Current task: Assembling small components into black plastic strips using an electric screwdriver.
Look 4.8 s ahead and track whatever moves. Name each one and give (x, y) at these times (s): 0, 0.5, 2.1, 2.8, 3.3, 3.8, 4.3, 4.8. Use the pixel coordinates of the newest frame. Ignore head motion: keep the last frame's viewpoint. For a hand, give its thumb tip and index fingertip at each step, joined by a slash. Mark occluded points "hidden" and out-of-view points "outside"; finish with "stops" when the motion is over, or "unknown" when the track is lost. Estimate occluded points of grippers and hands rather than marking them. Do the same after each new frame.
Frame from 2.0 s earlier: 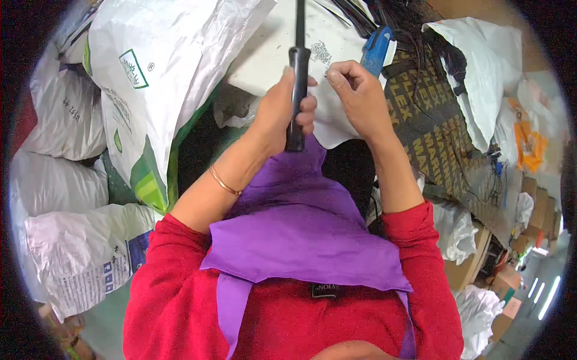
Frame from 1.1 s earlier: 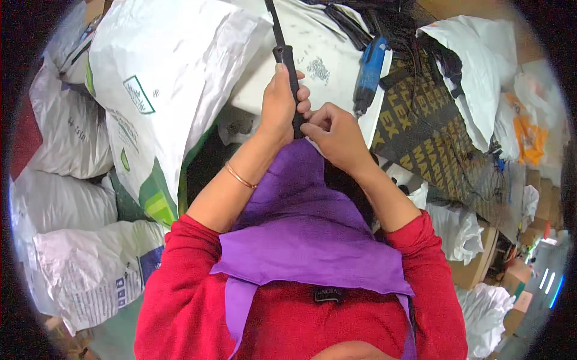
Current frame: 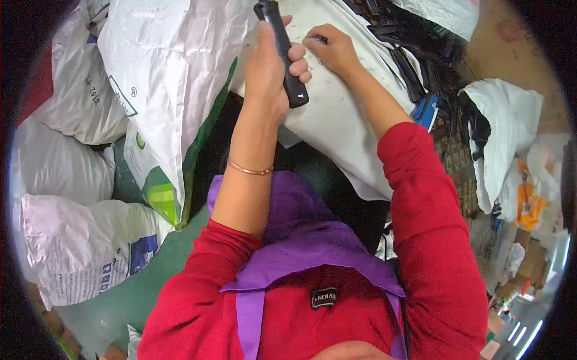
black plastic handle with strip: (279, 40) (304, 73) (329, 78) (305, 81) (320, 78) (296, 81) (300, 81) (314, 81)
left hand: (262, 23)/(291, 23) (293, 55)/(317, 59) (335, 89)/(334, 97) (300, 62)/(320, 71) (315, 70)/(336, 79) (291, 67)/(302, 76) (294, 67)/(304, 78) (309, 71)/(324, 80)
right hand: (308, 41)/(310, 35) (333, 67)/(336, 62) (341, 71)/(343, 65) (338, 56)/(341, 52) (337, 60)/(335, 61) (344, 76)/(344, 70) (325, 64)/(331, 62) (332, 61)/(330, 64)

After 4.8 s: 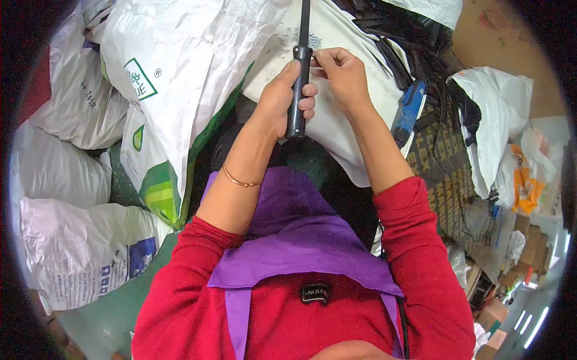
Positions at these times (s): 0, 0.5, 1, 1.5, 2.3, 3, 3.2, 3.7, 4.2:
black plastic handle with strip: (301, 72) (320, 78) (340, 84) (327, 65) (325, 64) (336, 97) (346, 154) (350, 158) (353, 157)
blue electric screwdriver: (408, 112) (408, 112) (410, 118) (455, 148) (452, 145) (492, 202) (480, 212) (462, 198) (461, 198)
left hand: (296, 62)/(311, 70) (319, 71)/(329, 79) (340, 72)/(354, 83) (344, 66)/(336, 71) (340, 64)/(334, 69) (330, 87)/(345, 104) (341, 143)/(353, 165) (347, 143)/(353, 174) (349, 142)/(355, 174)
right hand: (317, 52)/(316, 56) (332, 60)/(330, 64) (403, 108)/(413, 112) (480, 137)/(470, 125) (424, 117)/(434, 108) (464, 153)/(470, 143) (470, 177)/(474, 165) (446, 168)/(453, 153) (432, 169)/(448, 149)

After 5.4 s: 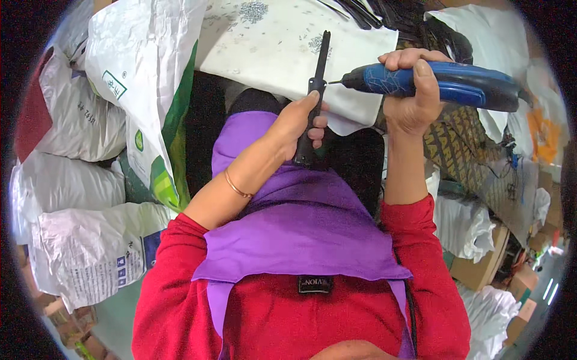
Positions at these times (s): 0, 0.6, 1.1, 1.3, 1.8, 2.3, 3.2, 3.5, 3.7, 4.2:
black plastic handle with strip: (316, 99) (315, 99) (310, 92) (284, 68) outside outside hidden hidden hidden hidden
blue electric screwdriver: (431, 83) (424, 76) (413, 59) (404, 43) (369, 41) stops
black plastic handle half-shell: hidden hidden hidden hidden (404, 82) (405, 71) (405, 55) (412, 43) (339, 34) (331, 32)
white woven sack with green print: (144, 85) (144, 85) (144, 85) (144, 85) (144, 85) (150, 65) stops
left hand: (315, 93)/(328, 108) (316, 94)/(326, 110) (313, 91)/(319, 110) (289, 70)/(301, 80) outside outside outside (353, 25)/(369, 46) (322, 25)/(328, 28) (325, 56)/(320, 33)
right hand: (405, 63)/(413, 54) (400, 55)/(403, 53) (384, 45)/(384, 46) (400, 22)/(396, 27) (288, 14)/(292, 8) outside (388, 61)/(396, 59) (381, 68)/(383, 60) (411, 52)/(415, 46) (449, 64)/(454, 63)

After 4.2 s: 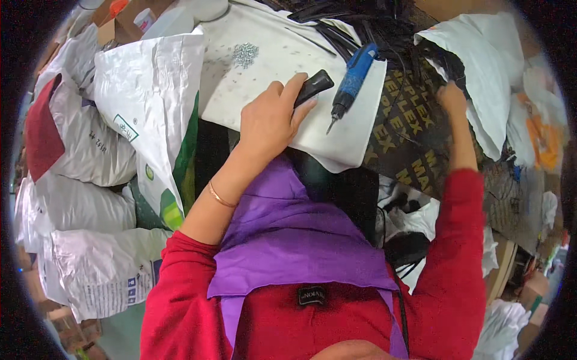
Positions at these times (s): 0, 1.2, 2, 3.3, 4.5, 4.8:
black plastic handle half-shell: (302, 92) (236, 115) (382, 221) (378, 192) (357, 202) (352, 203)
black plastic handle half-shell: hidden (369, 60) (415, 162) (370, 160) (357, 192) (351, 193)
thin black strip: hidden (311, 65) (388, 161) hidden (375, 112) (352, 109)
left hand: (308, 104)/(302, 80) (267, 74)/(272, 71) (371, 152)/(374, 162) (356, 146)/(357, 156) (362, 167)/(366, 160) (354, 155)/(352, 155)
right hand: (441, 85)/(447, 83) (355, 90)/(362, 88) (393, 176)/(396, 158) (372, 167)/(360, 165) (363, 174)/(364, 171) (356, 178)/(358, 166)

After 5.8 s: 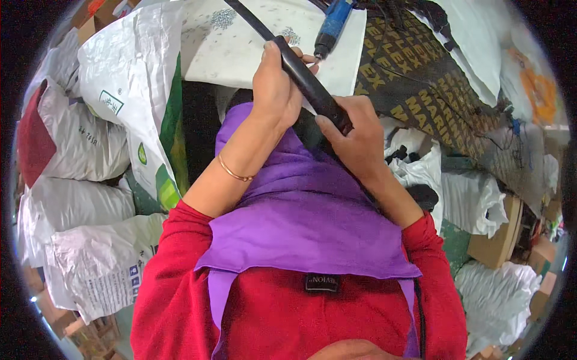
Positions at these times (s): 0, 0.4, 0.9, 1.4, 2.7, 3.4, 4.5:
blue electric screwdriver: (334, 22) (334, 22) (334, 22) (334, 22) (336, 20) (340, 8) (340, 8)
black plastic handle half-shell: (309, 87) (307, 87) (303, 98) (324, 123) (259, 84) (240, 67) (249, 54)
black plastic handle half-shell: (313, 85) (309, 86) (305, 96) (327, 121) (261, 84) (241, 67) (251, 55)
thin black strip: (250, 18) (244, 18) (265, 25) (361, 74) (245, 15) (236, 2) outside
left hand: (268, 43)/(293, 40) (262, 43)/(287, 39) (274, 53)/(299, 53) (345, 117)/(338, 123) (262, 60)/(273, 78) (237, 47)/(250, 47) (246, 34)/(258, 32)
right hand: (322, 120)/(335, 102) (322, 115)/(329, 110) (312, 131)/(312, 147) (358, 67)/(338, 77) (322, 34)/(329, 18) (287, 46)/(289, 47) (275, 89)/(280, 93)

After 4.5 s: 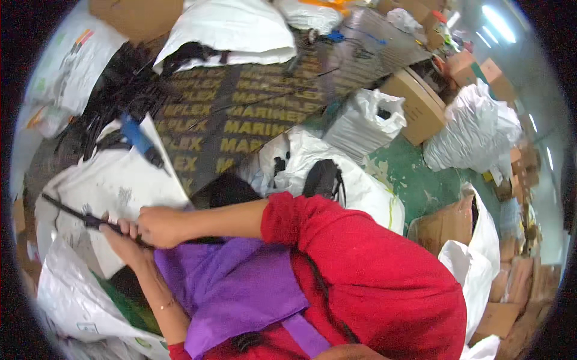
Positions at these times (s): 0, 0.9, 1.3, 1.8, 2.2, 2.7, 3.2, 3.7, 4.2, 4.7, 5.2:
black plastic handle half-shell: (119, 231) (111, 237) (111, 238) (114, 236) (116, 235) (118, 230) (120, 228) (111, 236) (121, 226) (134, 248) (130, 243)
black plastic handle half-shell: (120, 230) (112, 236) (111, 237) (114, 234) (116, 233) (118, 229) (120, 226) (111, 235) (121, 225) (134, 247) (130, 242)
thin black strip: (64, 208) (73, 227) (73, 225) (74, 210) (75, 204) (80, 196) (80, 189) (74, 218) (81, 213) (87, 223) (85, 214)
left hand: (105, 223)/(110, 211) (89, 236)/(98, 223) (89, 234)/(97, 221) (100, 223)/(104, 220) (102, 221)/(106, 216) (107, 218)/(112, 214) (109, 214)/(116, 215) (91, 229)/(97, 219) (102, 218)/(106, 214) (106, 244)/(120, 236) (105, 229)/(115, 224)
right hand: (149, 239)/(156, 236) (101, 195)/(101, 189) (99, 198)/(100, 192) (90, 205)/(90, 204) (96, 215)/(93, 214) (98, 210)/(96, 208) (95, 211)/(94, 209) (105, 188)/(106, 183) (105, 179)/(106, 177) (101, 230)/(102, 228) (107, 190)/(108, 186)

